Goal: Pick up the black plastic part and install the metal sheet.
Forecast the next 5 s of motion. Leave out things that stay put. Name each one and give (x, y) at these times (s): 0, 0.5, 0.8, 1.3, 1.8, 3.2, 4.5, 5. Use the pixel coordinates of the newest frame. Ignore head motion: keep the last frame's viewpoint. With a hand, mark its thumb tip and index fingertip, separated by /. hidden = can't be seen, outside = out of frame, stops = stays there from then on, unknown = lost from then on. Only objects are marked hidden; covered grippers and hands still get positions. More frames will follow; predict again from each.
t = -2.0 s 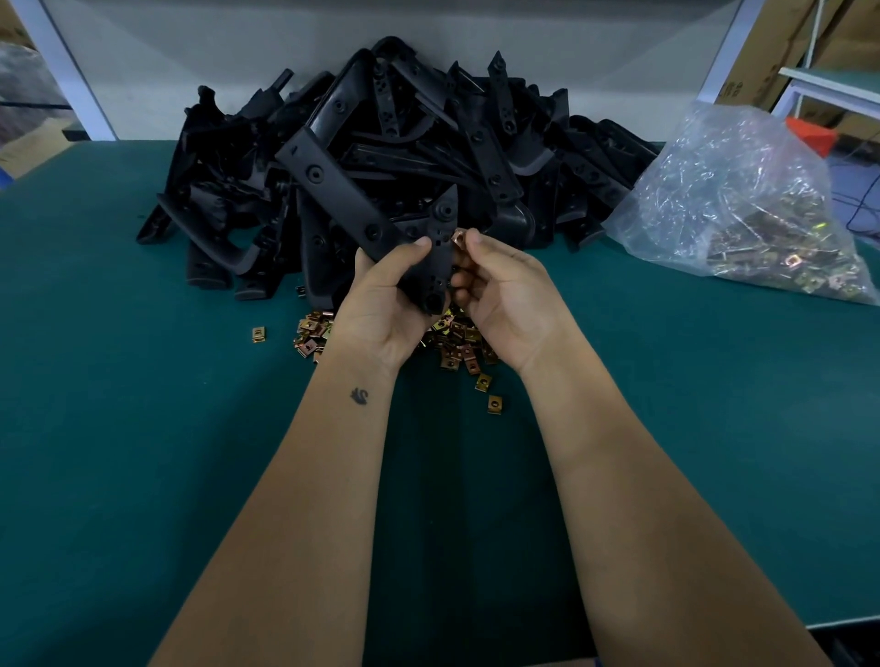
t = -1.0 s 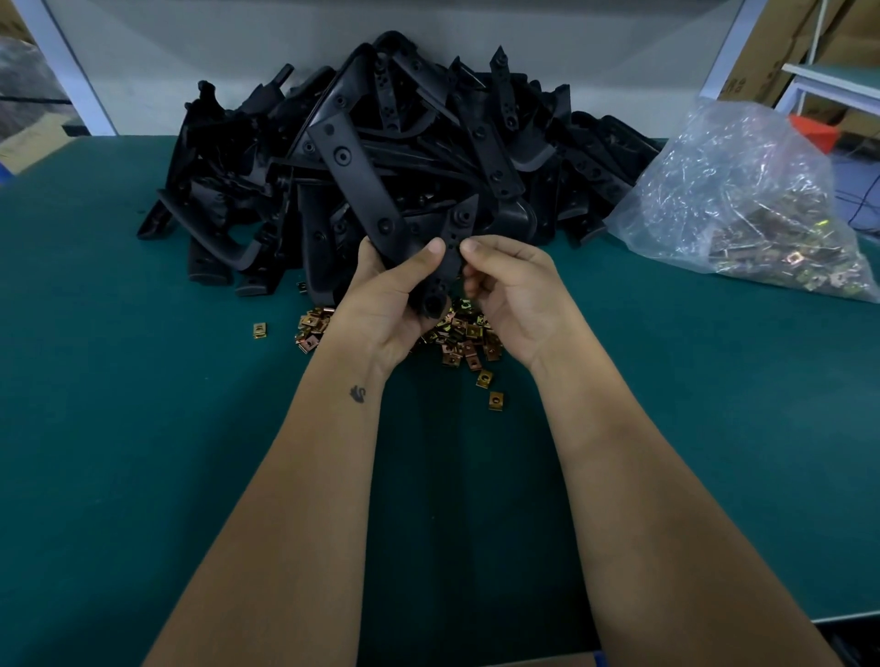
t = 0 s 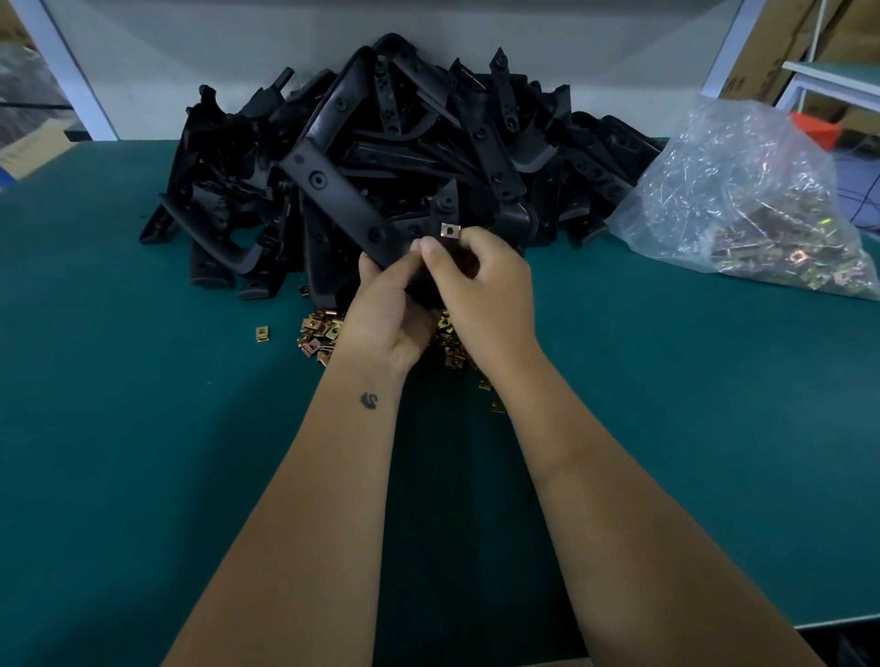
black plastic bracket: (389, 241) (401, 239) (352, 242) (332, 247) (341, 245) (377, 240) (387, 227) (397, 231)
brass metal clip: (450, 231) (469, 238) (403, 211) (372, 203) (382, 203) (423, 202) (438, 193) (451, 204)
left hand: (428, 246)/(401, 226) (447, 256)/(430, 221) (388, 238)/(374, 223) (380, 233)/(365, 222) (389, 233)/(372, 233) (421, 241)/(407, 227) (438, 245)/(421, 216) (442, 253)/(430, 222)
right hand: (427, 242)/(431, 263) (444, 233)/(453, 271) (482, 223)/(483, 279) (420, 311)/(425, 286) (426, 303)/(420, 297) (456, 249)/(460, 228) (454, 243)/(462, 232) (458, 252)/(483, 242)

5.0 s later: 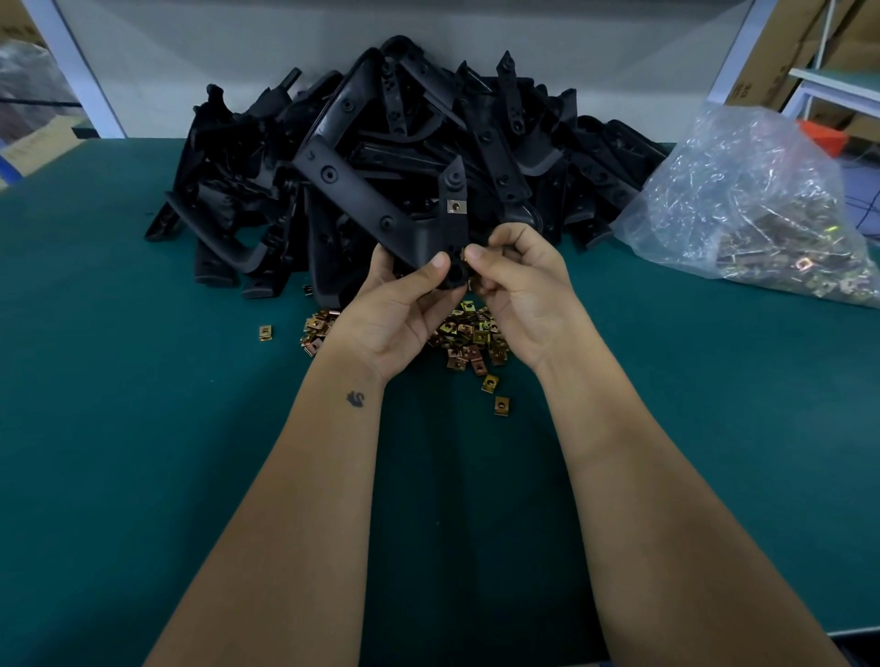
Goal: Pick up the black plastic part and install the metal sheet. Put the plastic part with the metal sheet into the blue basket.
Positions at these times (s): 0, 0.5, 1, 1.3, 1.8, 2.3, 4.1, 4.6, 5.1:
black plastic bracket: (401, 232) (411, 241) (382, 236) (392, 233) (407, 240) (415, 238) hidden hidden hidden
brass metal clip: (457, 206) (467, 217) (425, 193) (442, 194) (443, 186) (486, 204) hidden hidden hidden
brass metal clip: (465, 254) (453, 246) (441, 238) (457, 240) (472, 228) hidden hidden hidden hidden
left hand: (446, 255)/(435, 224) (460, 267)/(452, 234) (430, 251)/(425, 231) (440, 258)/(435, 227) (411, 232)/(407, 228) (434, 242)/(430, 237) outside unknown
right hand: (462, 254)/(488, 244) (462, 261)/(490, 253) (443, 240)/(451, 247) (439, 247)/(454, 252) (458, 237)/(473, 232) (477, 230)/(484, 212) outside unknown

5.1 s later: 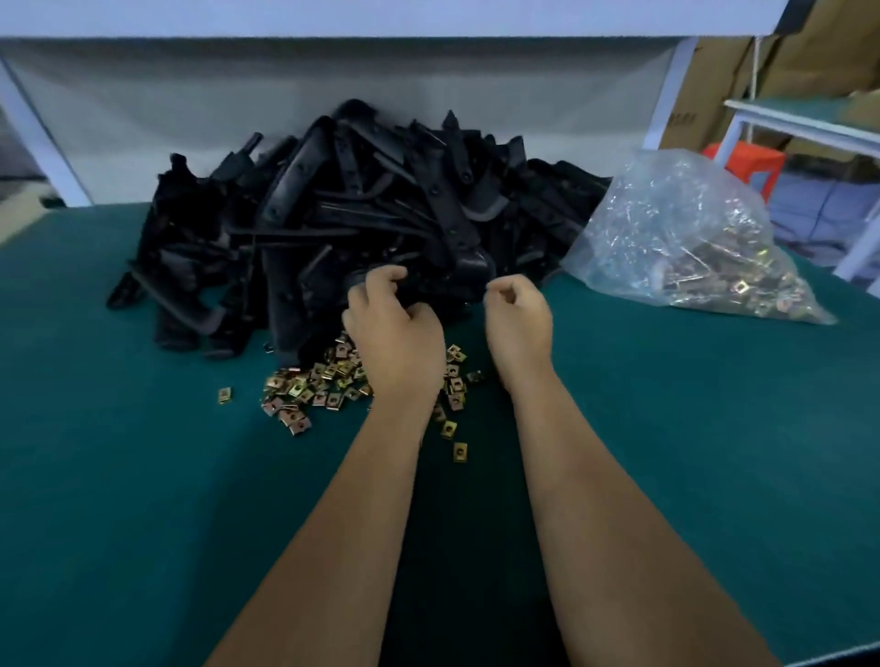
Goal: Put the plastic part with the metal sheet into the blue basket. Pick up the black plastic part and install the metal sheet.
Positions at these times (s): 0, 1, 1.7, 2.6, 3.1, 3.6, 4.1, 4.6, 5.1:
black plastic bracket: (419, 275) (403, 271) (407, 295) (387, 255) (307, 263) (340, 262) (332, 269) stops
left hand: (408, 304)/(404, 270) (350, 301)/(362, 279) (330, 301)/(328, 294) (395, 276)/(403, 276) (329, 276)/(334, 278) (367, 285)/(361, 269) (362, 290)/(350, 271) stops
right hand: (492, 293)/(479, 285) (461, 290)/(472, 268) (475, 279)/(475, 261) (434, 277)/(443, 284) (420, 338)/(407, 309) (428, 347)/(407, 331) (436, 317)/(420, 305) (419, 339)/(409, 334) (428, 348)/(419, 337)

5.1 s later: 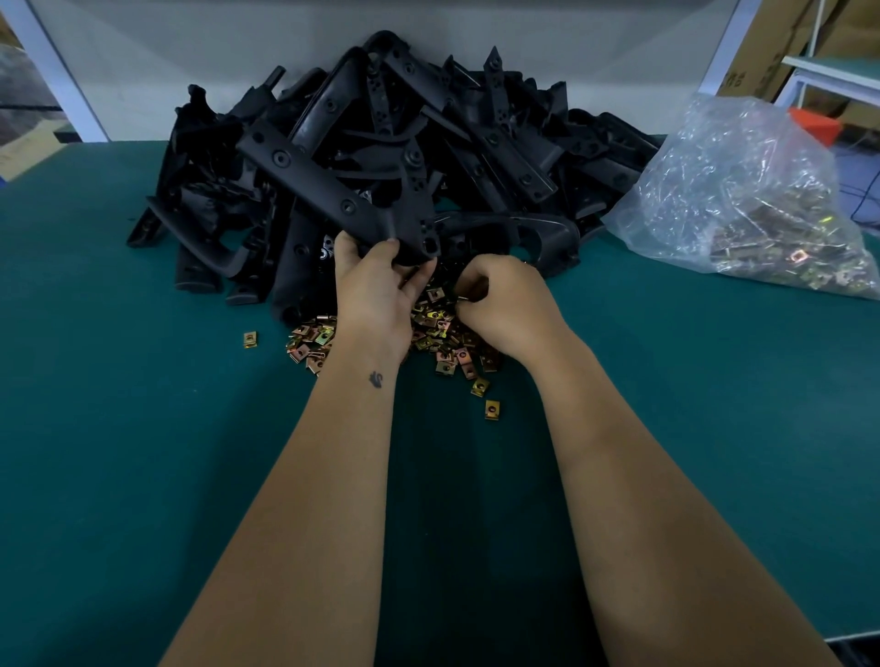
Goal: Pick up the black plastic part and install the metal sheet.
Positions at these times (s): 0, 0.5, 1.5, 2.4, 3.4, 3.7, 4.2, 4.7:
black plastic bracket: (367, 217) (381, 215) (405, 216) (408, 220) (414, 221) (417, 222) (392, 220) (375, 220)
brass metal clip: hidden (483, 232) (479, 222) (482, 224) hidden hidden (444, 196) (426, 191)
left hand: (396, 243)/(387, 220) (405, 246)/(403, 220) (438, 221)/(428, 218) (448, 231)/(434, 218) (461, 236)/(435, 207) (464, 239)/(438, 209) (424, 214)/(428, 210) (412, 216)/(411, 212)
right hand: (460, 304)/(451, 292) (471, 253)/(483, 214) (485, 232)/(476, 212) (479, 230)/(489, 202) (483, 230)/(493, 205) (474, 230)/(487, 205) (516, 234)/(494, 226) (460, 291)/(467, 281)

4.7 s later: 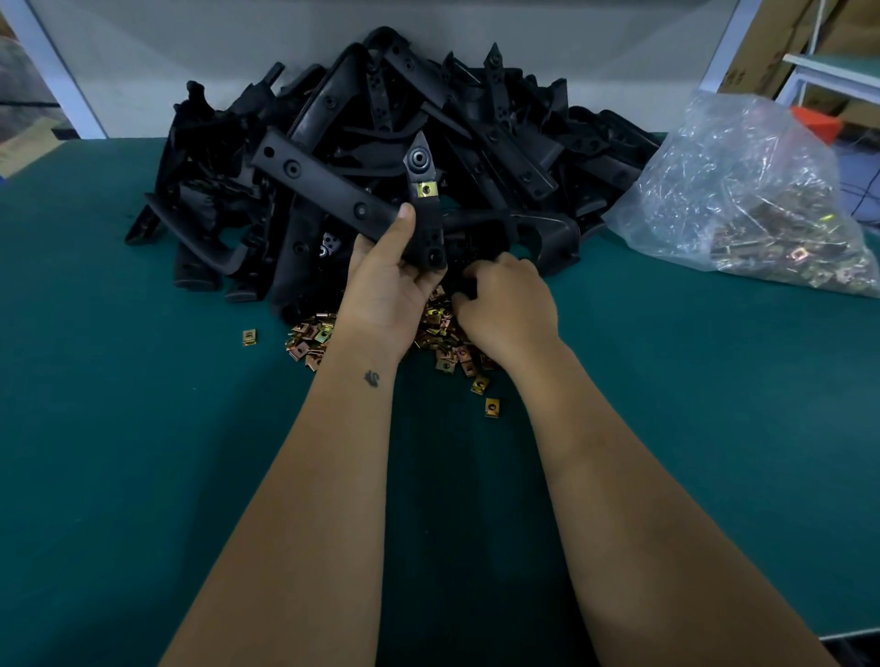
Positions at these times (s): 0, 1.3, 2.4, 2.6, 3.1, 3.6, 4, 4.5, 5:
brass metal clip: (426, 188) (405, 184) (405, 186) (407, 187) (408, 186) (410, 187) (428, 183) stops
left hand: (413, 213)/(411, 209) (393, 211)/(396, 214) (393, 212)/(396, 218) (394, 215)/(398, 220) (394, 215)/(398, 222) (394, 212)/(401, 218) (409, 211)/(417, 209) stops
right hand: (461, 288)/(467, 279) (486, 268)/(483, 262) (483, 261)/(469, 275) (473, 294)/(490, 306) (461, 288)/(463, 271) (470, 234)/(466, 218) (467, 229)/(464, 220) (465, 233)/(460, 213) (454, 245)/(455, 231)

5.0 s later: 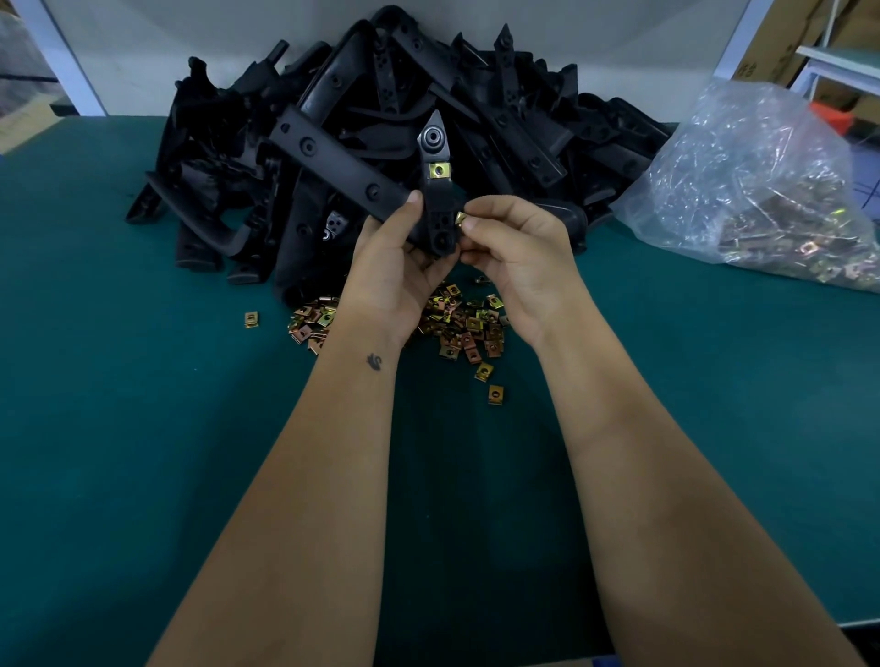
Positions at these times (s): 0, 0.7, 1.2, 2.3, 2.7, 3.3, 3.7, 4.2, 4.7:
black plastic bracket: (388, 201) (394, 200) (399, 195) (401, 198) (382, 201) (394, 205) (415, 205) (433, 209) (412, 204)
brass metal clip: (440, 171) (451, 176) (454, 175) (462, 186) (435, 173) (441, 171) (484, 186) (502, 203) (467, 150)
brass metal clip: (461, 219) (457, 226) (456, 226) (445, 232) (438, 223) (458, 218) (467, 212) (479, 204) (490, 196)
left hand: (418, 198)/(425, 197) (426, 198)/(425, 195) (426, 194)/(431, 191) (434, 202)/(438, 199) (414, 210)/(418, 198) (424, 206)/(431, 200) (436, 214)/(449, 197) (448, 217)/(461, 203) (397, 185)/(418, 182)
right hand: (461, 230)/(463, 216) (456, 233)/(462, 211) (453, 233)/(479, 216) (447, 239)/(474, 224) (464, 230)/(449, 211) (443, 223)/(454, 237) (452, 206)/(477, 192) (484, 195)/(494, 208) (538, 212)/(508, 203)

